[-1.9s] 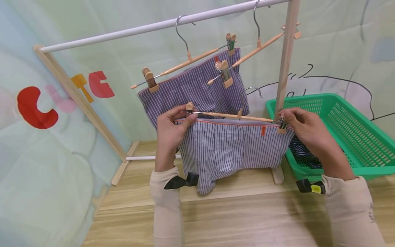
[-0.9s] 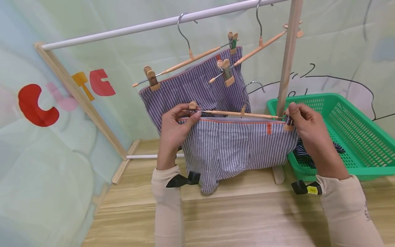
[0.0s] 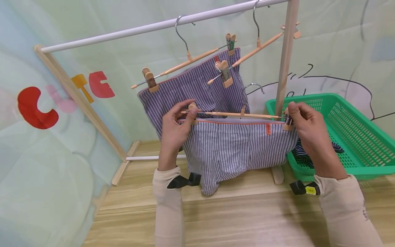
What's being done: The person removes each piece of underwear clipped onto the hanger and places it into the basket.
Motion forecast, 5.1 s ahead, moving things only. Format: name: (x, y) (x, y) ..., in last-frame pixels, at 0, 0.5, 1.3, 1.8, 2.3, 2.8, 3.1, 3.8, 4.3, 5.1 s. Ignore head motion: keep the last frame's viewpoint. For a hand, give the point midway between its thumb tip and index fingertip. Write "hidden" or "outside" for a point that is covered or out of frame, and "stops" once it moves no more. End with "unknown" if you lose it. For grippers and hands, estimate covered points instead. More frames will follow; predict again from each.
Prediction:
light blue striped boxer shorts: (238, 148) (238, 148) (223, 155) (217, 160) (217, 160) stops

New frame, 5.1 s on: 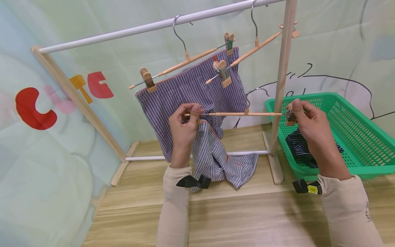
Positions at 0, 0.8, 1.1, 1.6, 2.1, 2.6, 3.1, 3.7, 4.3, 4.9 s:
light blue striped boxer shorts: (218, 161) (219, 170) stops
wooden clip hanger: (246, 114) (247, 114) (247, 113) (246, 113) (244, 112) (234, 106) (223, 101) (212, 99) (208, 98) (203, 95)
left hand: (193, 106) (194, 106) (193, 106) (192, 108) (189, 107) (178, 105) (166, 104) (155, 105) (151, 105) (146, 104)

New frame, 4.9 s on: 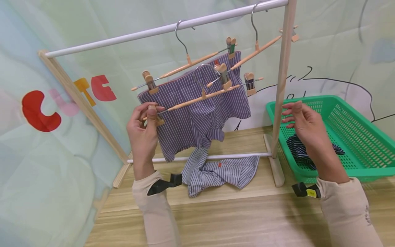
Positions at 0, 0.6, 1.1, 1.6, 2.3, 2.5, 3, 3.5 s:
wooden clip hanger: (204, 97) (203, 91) (209, 87) (207, 83) (213, 62) (211, 56) (212, 52) (219, 54)
left hand: (149, 106) (150, 104) (156, 102) (155, 98) (158, 76) (157, 73) (161, 67) (171, 66)
right hand: (279, 106) (275, 107) (281, 105) (280, 107) (274, 109) (270, 110) (265, 112) (263, 115)

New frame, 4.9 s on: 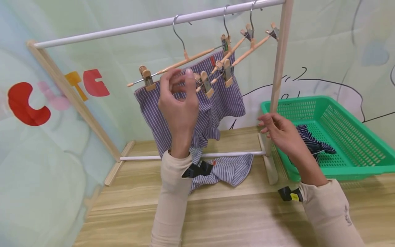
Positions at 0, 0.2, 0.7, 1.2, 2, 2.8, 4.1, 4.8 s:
left hand: (180, 72) (179, 81) (186, 96) (190, 99) (184, 103) (184, 112) (183, 106) (182, 104)
right hand: (252, 117) (252, 117) (250, 118) (247, 120) (229, 127) (218, 140) (215, 156) (214, 162)

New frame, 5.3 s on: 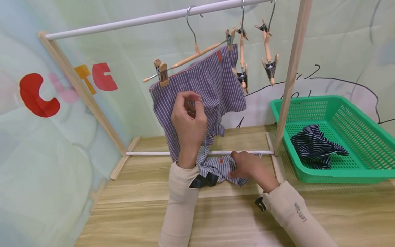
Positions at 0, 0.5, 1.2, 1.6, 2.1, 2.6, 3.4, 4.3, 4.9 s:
light blue striped boxer shorts: (223, 168) (223, 169) (223, 169) (226, 168) (228, 165) (229, 164) (232, 158) (246, 148) (253, 142)
right hand: (223, 166) (223, 169) (228, 161) (235, 155) (237, 145) (240, 134) (238, 133) (247, 120) (259, 109)

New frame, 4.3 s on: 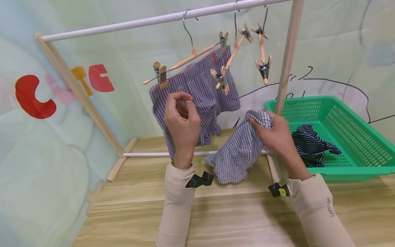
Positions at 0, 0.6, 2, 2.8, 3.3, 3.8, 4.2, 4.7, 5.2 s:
light blue striped boxer shorts: (241, 148) (249, 141) (281, 123) (298, 122) (307, 120) (312, 120) (315, 120) (319, 121) (327, 120)
right hand: (243, 120) (254, 110) (295, 95) (325, 92) (343, 96) unknown

